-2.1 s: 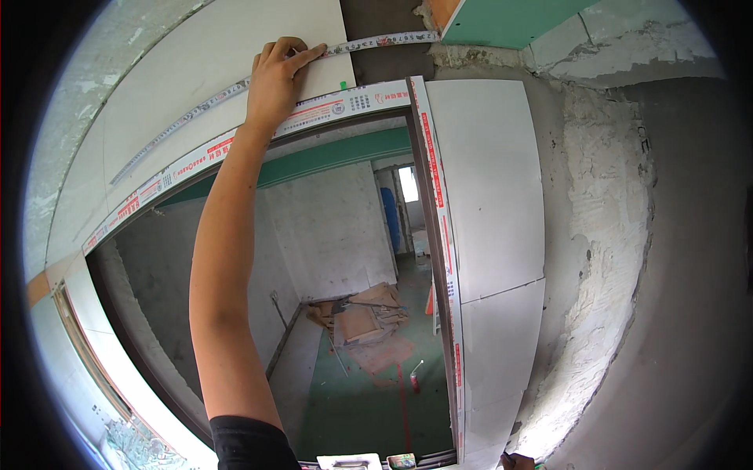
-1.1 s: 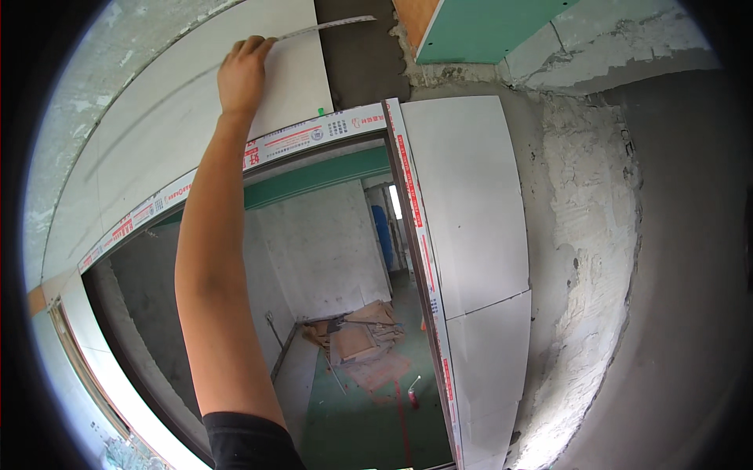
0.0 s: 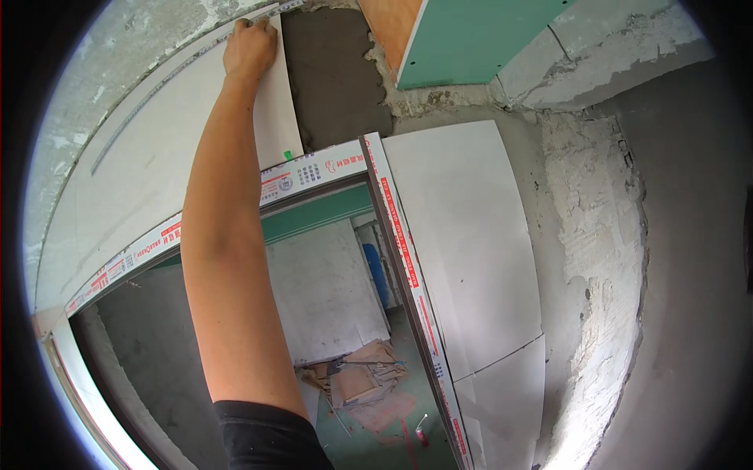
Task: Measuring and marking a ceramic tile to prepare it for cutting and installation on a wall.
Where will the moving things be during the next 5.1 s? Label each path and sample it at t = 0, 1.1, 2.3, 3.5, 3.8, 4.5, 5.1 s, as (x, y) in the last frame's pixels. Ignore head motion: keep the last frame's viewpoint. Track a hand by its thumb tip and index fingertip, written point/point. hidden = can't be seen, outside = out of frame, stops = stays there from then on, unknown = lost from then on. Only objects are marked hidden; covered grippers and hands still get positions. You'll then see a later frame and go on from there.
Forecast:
steel ruler: (202, 52) (196, 51) hidden outside outside hidden hidden
left hand: (267, 24)/(264, 16) (282, 15)/(269, 7) (142, 370)/(143, 362) outside outside unknown

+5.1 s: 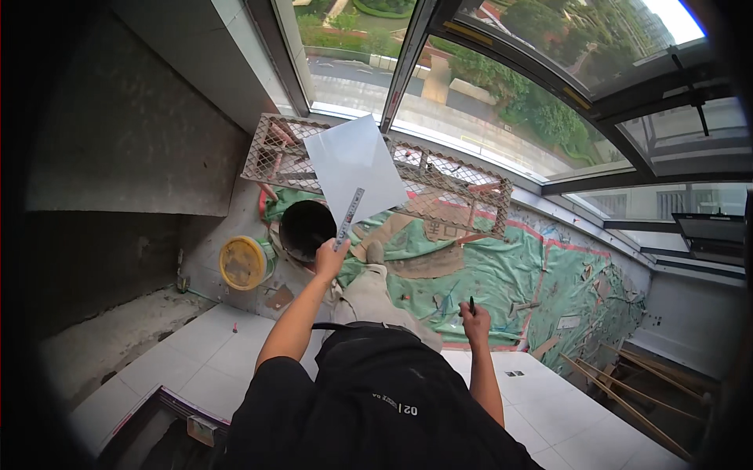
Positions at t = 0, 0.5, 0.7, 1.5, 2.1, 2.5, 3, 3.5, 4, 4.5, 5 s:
steel ruler: (340, 239) (345, 235) (337, 246) (358, 244) (407, 253) (397, 257) (310, 243) stops
black and yellow marker pen: (472, 308) (453, 196) (414, 148) (375, 115) (343, 136) (350, 134) (358, 157) (353, 164) (355, 166) (351, 162) (348, 159)
white ceramic tile: (355, 172) (355, 172) (355, 172) (365, 176) (369, 185) (362, 187) stops
left hand: (348, 240)/(340, 247) (344, 238)/(352, 244) (339, 250)/(345, 251) (357, 228)/(365, 234) (404, 227)/(412, 234) (392, 232)/(396, 234) (317, 217)/(320, 219) (316, 214)/(319, 217) stops
right hand: (463, 303)/(463, 308) (440, 197)/(447, 207) (406, 152)/(414, 156) (367, 121)/(378, 125) (339, 144)/(350, 137) (344, 141)/(352, 137) (346, 151)/(347, 165) (341, 154)/(341, 173) (346, 153)/(347, 175) (343, 167)/(341, 166) (336, 168)/(335, 164)

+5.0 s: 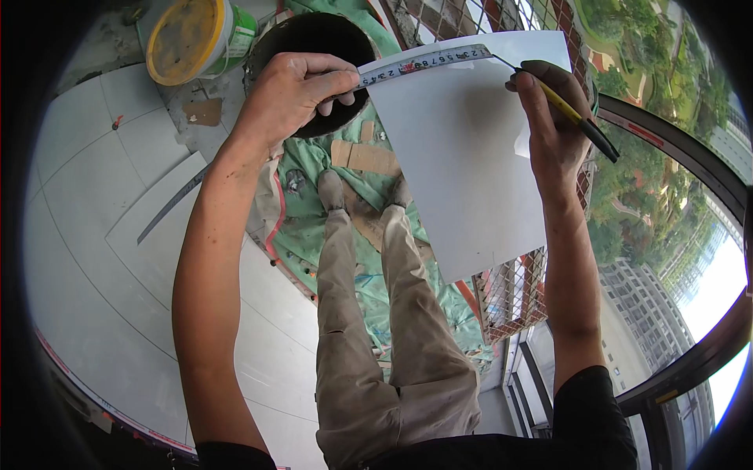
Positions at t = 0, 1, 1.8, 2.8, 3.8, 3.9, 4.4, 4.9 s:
steel ruler: (282, 117) (287, 107) (316, 170) (397, 300) (375, 174) (372, 161) (443, 93) (409, 112)
black and yellow marker pen: (562, 107) (547, 74) (557, 133) (555, 278) (536, 249) (524, 274) (461, 297) (461, 282)
white ceramic tile: (476, 147) (476, 147) (476, 147) (476, 147) (463, 159) (458, 165) (476, 174) (486, 165)
left hand: (355, 78)/(358, 82) (346, 73)/(347, 78) (374, 135)/(370, 137) (442, 281)/(439, 276) (374, 182)/(365, 187) (372, 164)/(361, 165) (518, 98)/(498, 93) (526, 112)/(509, 103)
right hand: (520, 78)/(524, 68) (499, 49)/(506, 43) (514, 110)/(520, 106) (531, 259)/(534, 256) (526, 250)/(542, 240) (506, 275)/(525, 262) (437, 283)/(447, 285) (445, 272)/(451, 267)

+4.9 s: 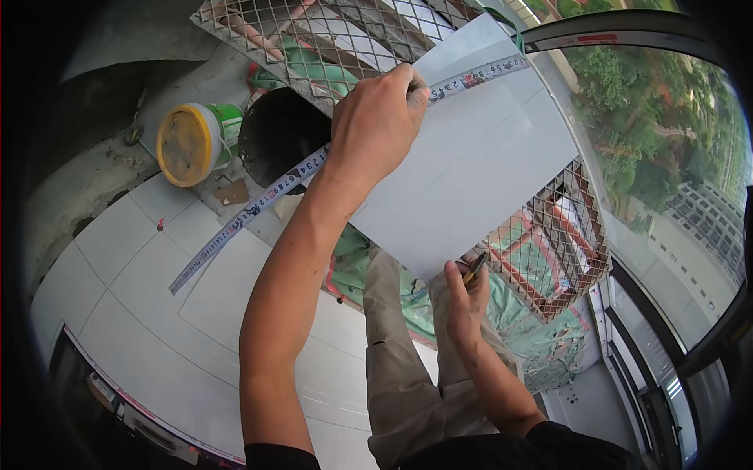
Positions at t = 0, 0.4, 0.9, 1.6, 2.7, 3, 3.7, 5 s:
steel ruler: (329, 153) (334, 271) (332, 281) (327, 284) (325, 282) (326, 280) (332, 277) (329, 275)
black and yellow marker pen: (474, 269) (501, 259) (460, 203) (440, 212) (440, 208) (445, 208) (458, 232) (452, 235)
white ceramic tile: (453, 153) (440, 155) (422, 166) (419, 167) (415, 174) (416, 173) (401, 181) (401, 181)
left hand: (427, 96)/(413, 96) (367, 240)/(363, 242) (366, 252)/(367, 249) (377, 242)/(378, 240) (376, 240)/(377, 240) (376, 239)/(377, 237) (378, 237)/(380, 234) (372, 238)/(371, 234)
right hand: (454, 264)/(462, 258) (479, 242)/(474, 249) (432, 206)/(444, 223) (421, 217)/(441, 234) (421, 215)/(441, 231) (424, 219)/(441, 233) (451, 230)/(444, 207) (421, 226)/(426, 212)

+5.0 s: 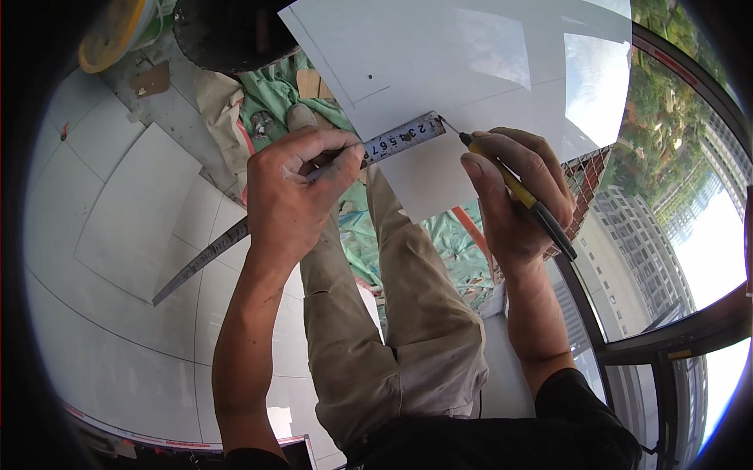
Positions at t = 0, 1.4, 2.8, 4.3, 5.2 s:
steel ruler: (273, 206) (311, 244) (298, 216) (313, 233) (318, 240)
black and yellow marker pen: (515, 186) (515, 256) (520, 194) (515, 219) (512, 228)
left hand: (356, 152)/(354, 145) (390, 203)/(387, 197) (365, 168)/(358, 162) (381, 191)/(376, 188) (386, 200)/(383, 196)
right hand: (463, 155)/(482, 138) (477, 229)/(491, 210) (468, 160)/(489, 147) (474, 184)/(485, 179) (476, 196)/(487, 191)

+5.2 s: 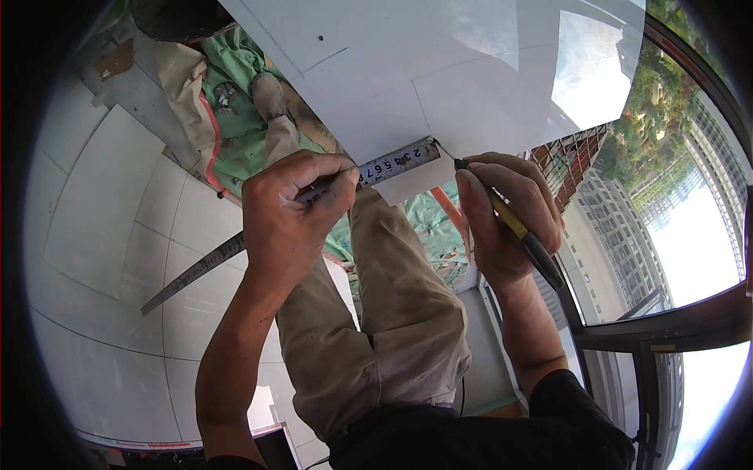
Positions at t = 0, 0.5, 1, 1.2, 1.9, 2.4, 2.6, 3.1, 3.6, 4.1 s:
steel ruler: (271, 226) (290, 238) (303, 247) (310, 249) (288, 229) (327, 261) (312, 284) (254, 340) (436, 233) (511, 186)
black and yellow marker pen: (506, 215) (504, 228) (504, 238) (504, 241) (507, 223) (519, 272) (521, 286) (521, 268) (492, 298) (450, 297)
left hand: (351, 176)/(347, 171) (365, 192)/(361, 187) (377, 206)/(375, 199) (385, 208)/(381, 203) (363, 184)/(360, 179) (397, 227)/(394, 223) (391, 244)/(386, 238) (426, 335)/(418, 321) (492, 287)/(483, 283) (529, 224)/(521, 214)
right hand: (462, 173)/(477, 168) (464, 190)/(479, 183) (470, 203)/(481, 199) (469, 206)/(482, 204) (464, 182)/(481, 176) (489, 231)/(496, 230) (506, 249)/(504, 243) (507, 275)/(500, 277) (490, 294)/(478, 299) (445, 296)/(435, 302)

